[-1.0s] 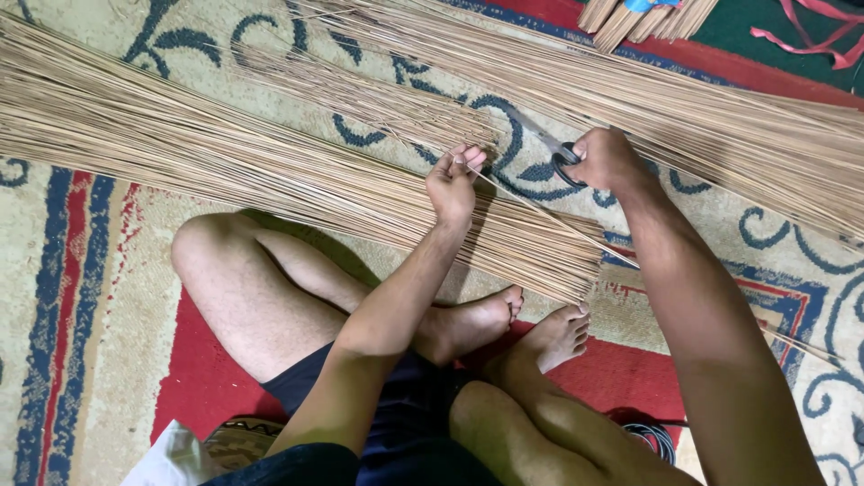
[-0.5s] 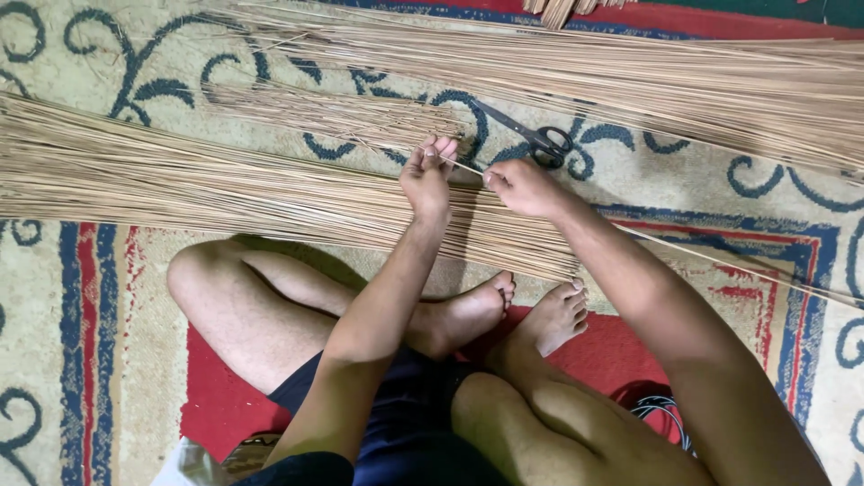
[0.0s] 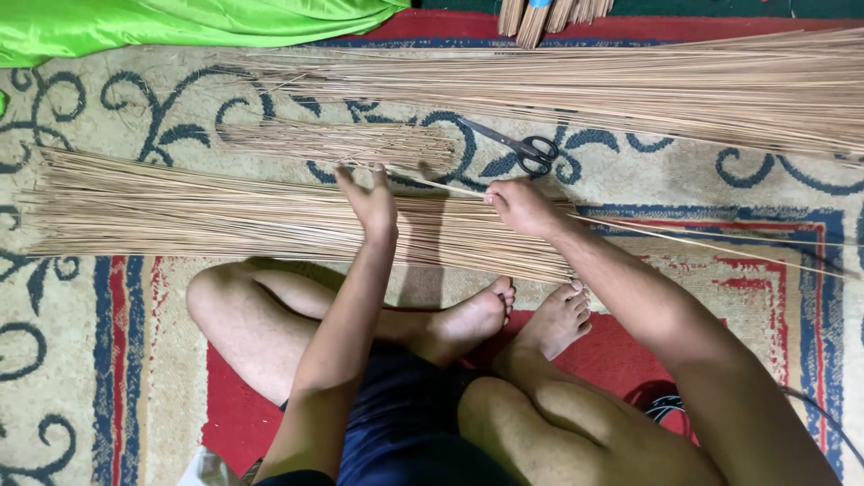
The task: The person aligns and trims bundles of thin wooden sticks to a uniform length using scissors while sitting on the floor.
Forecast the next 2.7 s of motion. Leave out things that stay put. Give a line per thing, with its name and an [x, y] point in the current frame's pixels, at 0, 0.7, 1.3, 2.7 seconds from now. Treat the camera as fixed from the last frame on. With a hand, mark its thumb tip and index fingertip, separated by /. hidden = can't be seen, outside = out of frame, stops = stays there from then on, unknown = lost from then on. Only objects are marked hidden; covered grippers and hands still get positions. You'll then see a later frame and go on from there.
long thin wooden stick: [625, 227] [619, 220] [587, 221] [560, 212]
left hand: [385, 165]/[338, 164] [427, 199]/[430, 200] [457, 212]/[471, 208] [471, 215]/[473, 211]
right hand: [489, 201]/[489, 207] [518, 211]/[517, 215] [505, 212]/[499, 215] [497, 214]/[499, 221]

